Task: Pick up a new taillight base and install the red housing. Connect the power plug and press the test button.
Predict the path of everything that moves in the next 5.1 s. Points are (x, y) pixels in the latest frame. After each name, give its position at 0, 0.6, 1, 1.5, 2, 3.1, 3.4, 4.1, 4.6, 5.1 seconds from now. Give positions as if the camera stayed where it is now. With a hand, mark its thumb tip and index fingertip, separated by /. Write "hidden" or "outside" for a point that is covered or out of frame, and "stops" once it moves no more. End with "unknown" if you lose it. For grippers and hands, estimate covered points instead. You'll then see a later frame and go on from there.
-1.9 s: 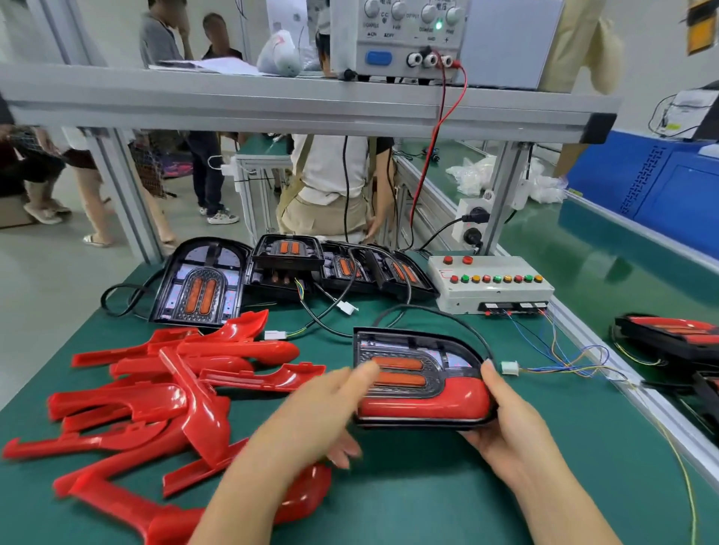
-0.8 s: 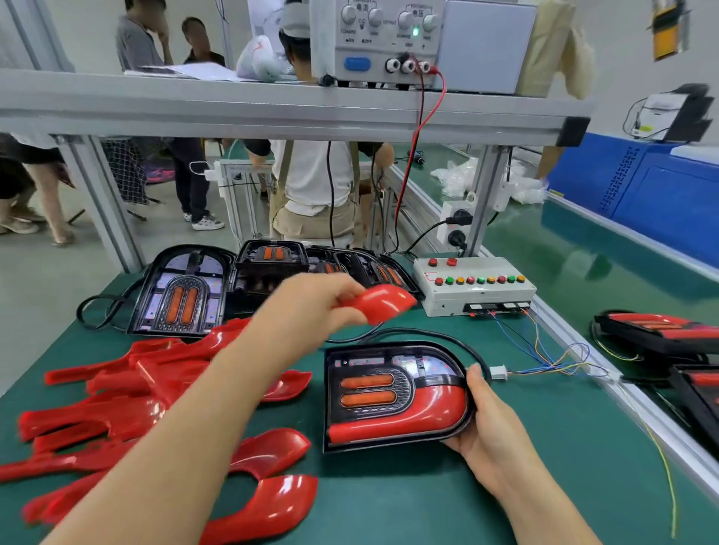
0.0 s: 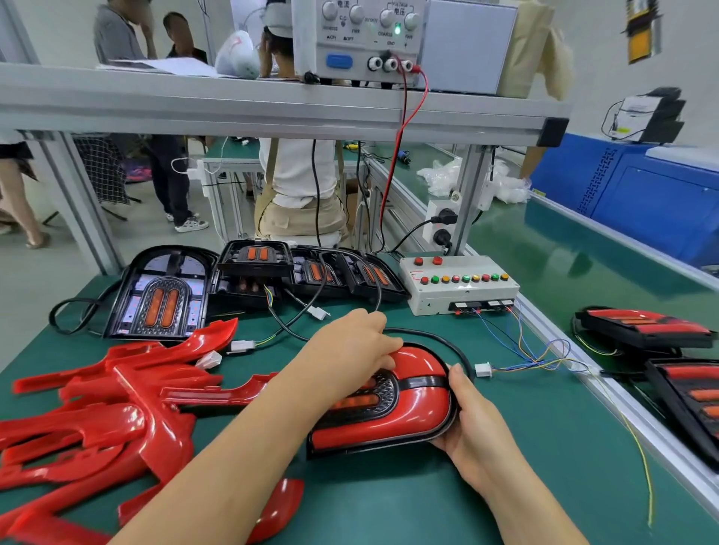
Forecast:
black taillight base with cable: (384, 402) (378, 401) (381, 404) (390, 396) (403, 415) (448, 417) (467, 424) (424, 429) stops
curved red housing piece: (399, 364) (383, 361) (388, 362) (387, 349) (394, 362) (432, 390) (466, 404) (391, 406) stops
white test connector with colored wires: (483, 370) (483, 370) (483, 370) (483, 370) (483, 370) hidden hidden hidden (480, 356) (469, 331)
left hand: (398, 350)/(398, 335) (385, 322)/(372, 340) (383, 332)/(370, 351) (352, 337)/(373, 294) (368, 361)/(380, 337) (409, 393)/(414, 374) (411, 317)/(408, 311) (422, 291)/(427, 289) (432, 310)/(433, 306) (438, 320)/(442, 315)
right hand: (446, 361)/(417, 368) (431, 351)/(414, 359) (433, 351)/(417, 361) (442, 345)/(421, 352) (449, 340)/(426, 361) (477, 337)/(445, 360) (489, 332)/(456, 365) (447, 355)/(446, 377) (480, 356)/(481, 352) (478, 335)/(470, 332)

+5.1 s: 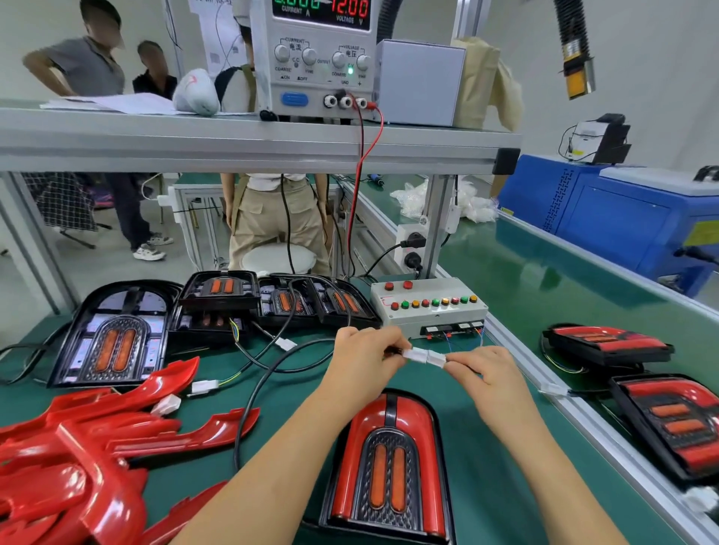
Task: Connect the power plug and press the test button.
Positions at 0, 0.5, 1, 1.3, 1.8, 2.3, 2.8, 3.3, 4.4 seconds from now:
black taillight base with cable: (389, 466) (389, 466) (389, 466) (389, 466) (382, 467) (413, 435) (402, 429) stops
curved red housing piece: (355, 446) (355, 446) (355, 446) (355, 446) (342, 456) (370, 427) (357, 418) stops
white test connector with colored wires: (436, 360) (434, 374) (430, 375) (431, 377) (455, 387) (452, 391) (439, 387) stops
left hand: (405, 349)/(409, 344) (416, 363)/(413, 359) (419, 368)/(421, 361) (426, 368)/(425, 359) (349, 399)/(323, 439) (386, 409)/(365, 424) (358, 403)/(355, 419) (350, 413)/(357, 418) (353, 411)/(357, 416)
right hand: (446, 362)/(439, 359) (445, 374)/(433, 375) (441, 375)/(432, 374) (441, 379)/(432, 379) (467, 382)/(456, 382) (473, 387)/(456, 386) (420, 324)/(398, 298) (417, 323)/(396, 296) (483, 320)/(471, 290)

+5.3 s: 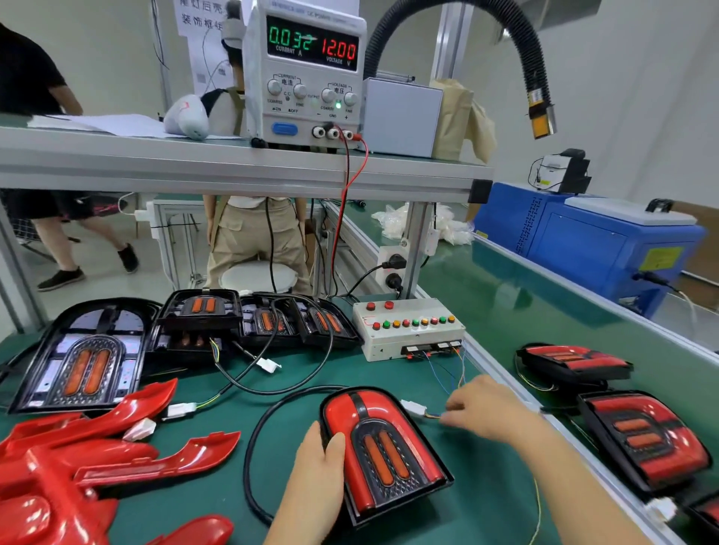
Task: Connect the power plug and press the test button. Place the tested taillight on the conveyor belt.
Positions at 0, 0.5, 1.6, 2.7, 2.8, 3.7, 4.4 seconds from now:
black taillight base with cable: (382, 452) (381, 454) (381, 454) (373, 455) (372, 449) (463, 337) (587, 333)
curved red housing piece: (345, 438) (337, 422) (337, 422) (335, 440) (336, 436) (437, 315) (569, 316)
white test connector with colored wires: (418, 410) (426, 393) (471, 412) (431, 411) stops
left hand: (334, 428)/(322, 413) (406, 381)/(405, 378) (471, 401)/(483, 389) (299, 451)/(304, 454) (309, 445)/(316, 448) (386, 333)/(396, 324) (381, 404)/(392, 410)
right hand: (438, 413)/(446, 414) (440, 406)/(442, 407) (449, 379)/(436, 413) (404, 423)/(392, 440) (405, 421)/(390, 438) (490, 330)/(485, 335) (607, 322)/(614, 344)

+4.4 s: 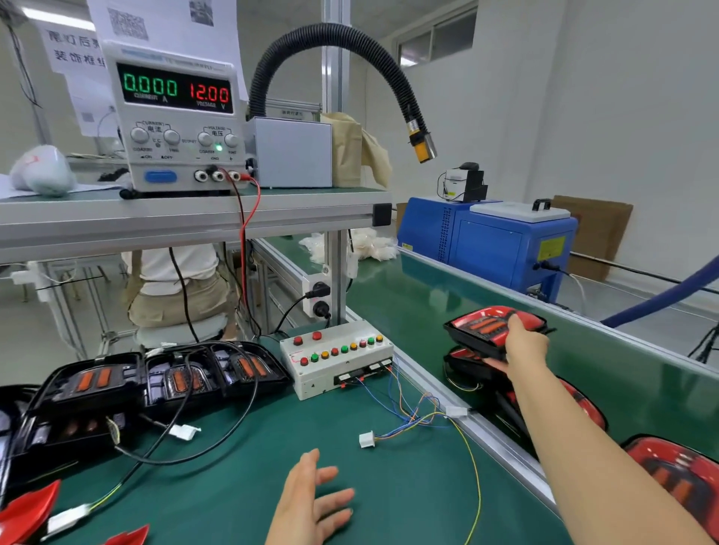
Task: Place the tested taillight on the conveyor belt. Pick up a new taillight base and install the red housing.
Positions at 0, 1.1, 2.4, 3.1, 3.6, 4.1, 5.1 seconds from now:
black taillight base with cable: (494, 330) (530, 371) hidden (461, 378) stops
black taillight base with cable: (92, 383) (92, 383) (91, 399) (290, 530) (269, 528) (272, 520) (275, 532)
curved red housing piece: (477, 318) (528, 357) hidden (461, 363) stops
curved red housing piece: (128, 538) (128, 538) (128, 538) (128, 538) (128, 538) outside (266, 477)
left hand: (308, 450)/(322, 452) (290, 469)/(307, 472) (24, 398)/(57, 412) (212, 506)/(249, 490) (204, 526)/(191, 474) outside (254, 488)/(254, 453)
right hand: (508, 317)/(518, 335) (521, 361)/(552, 364) (159, 411)/(138, 399) (325, 429)/(317, 444) (311, 461)/(301, 477) (309, 472)/(296, 491) (327, 462)/(302, 471)

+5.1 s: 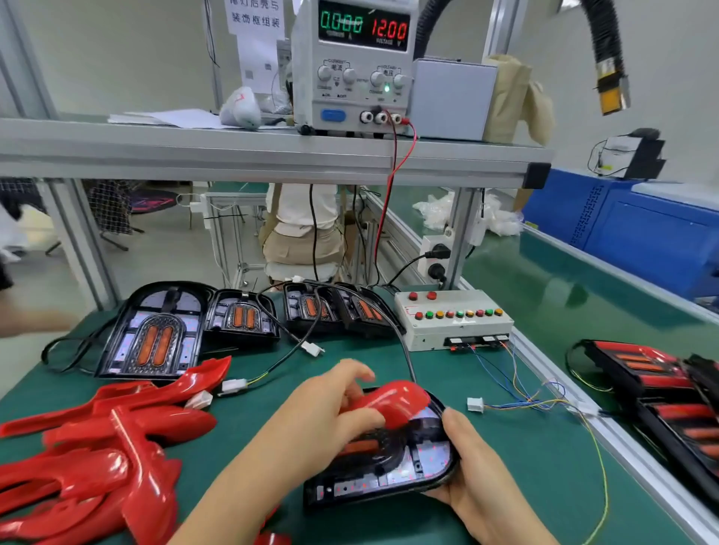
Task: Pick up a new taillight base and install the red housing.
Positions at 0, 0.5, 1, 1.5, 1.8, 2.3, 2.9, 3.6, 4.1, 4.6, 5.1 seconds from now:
black taillight base with cable: (384, 452) (380, 459) (379, 462) (377, 464) (376, 462) (374, 459) (376, 459) (379, 460) (374, 459) (368, 461) (379, 428)
curved red housing piece: (380, 405) (389, 404) (394, 401) (396, 404) (395, 406) (390, 405) (388, 408) (388, 411) (385, 408) (364, 416) (378, 399)
left hand: (382, 406)/(384, 377) (388, 392)/(388, 380) (393, 392)/(394, 369) (400, 394)/(400, 373) (398, 395)/(400, 374) (385, 382)/(383, 396) (376, 375)/(347, 408) (376, 380)/(372, 403) (360, 381)/(371, 368) (352, 355)/(342, 387) (241, 536)/(226, 492)
right hand: (440, 410)/(414, 410) (439, 406)/(412, 400) (440, 403)/(411, 396) (438, 406)/(407, 400) (439, 406)/(408, 400) (428, 406)/(406, 408) (427, 407)/(407, 406) (427, 410)/(411, 410) (425, 401)/(406, 404) (416, 413)/(396, 420) (430, 411)/(410, 408)

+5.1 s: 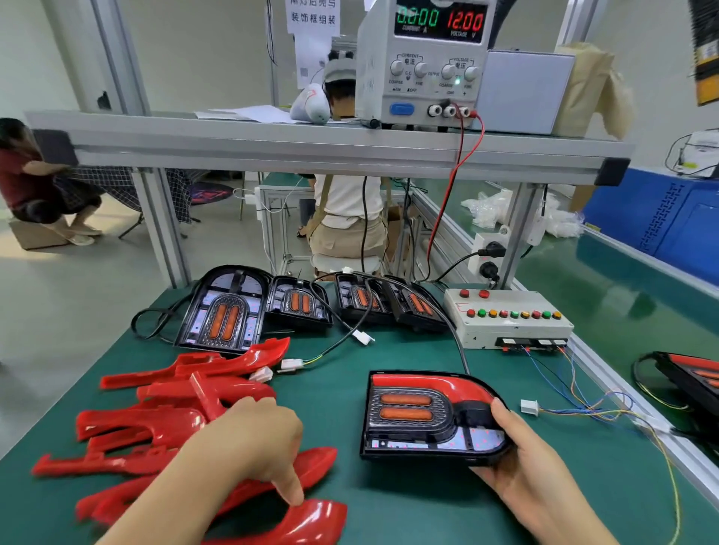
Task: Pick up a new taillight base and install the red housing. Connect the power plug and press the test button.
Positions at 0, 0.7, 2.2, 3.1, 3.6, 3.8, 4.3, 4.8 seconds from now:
black taillight base with cable: (433, 417) (432, 417) (433, 413) (446, 403) (449, 402) (457, 403) (442, 399) (444, 447)
curved red housing piece: (438, 387) (437, 386) (436, 382) (449, 369) (453, 365) (460, 364) (439, 362) (430, 409)
curved red housing piece: (281, 478) (318, 390) (453, 434) (456, 432) (462, 430) (469, 431) (461, 424) (471, 466)
left hand: (302, 499)/(287, 458) (325, 402)/(327, 385) (475, 441)/(465, 397) (402, 413)/(411, 410) (404, 414)/(411, 399) (420, 419)/(423, 404) (411, 420)/(414, 405) (373, 370)/(358, 398)
right hand: (485, 406)/(461, 402) (488, 400)/(461, 397) (476, 410)/(464, 387) (494, 396)/(483, 377) (515, 387)/(483, 382) (525, 384)/(493, 386) (508, 380)/(472, 383) (486, 402)/(473, 423)

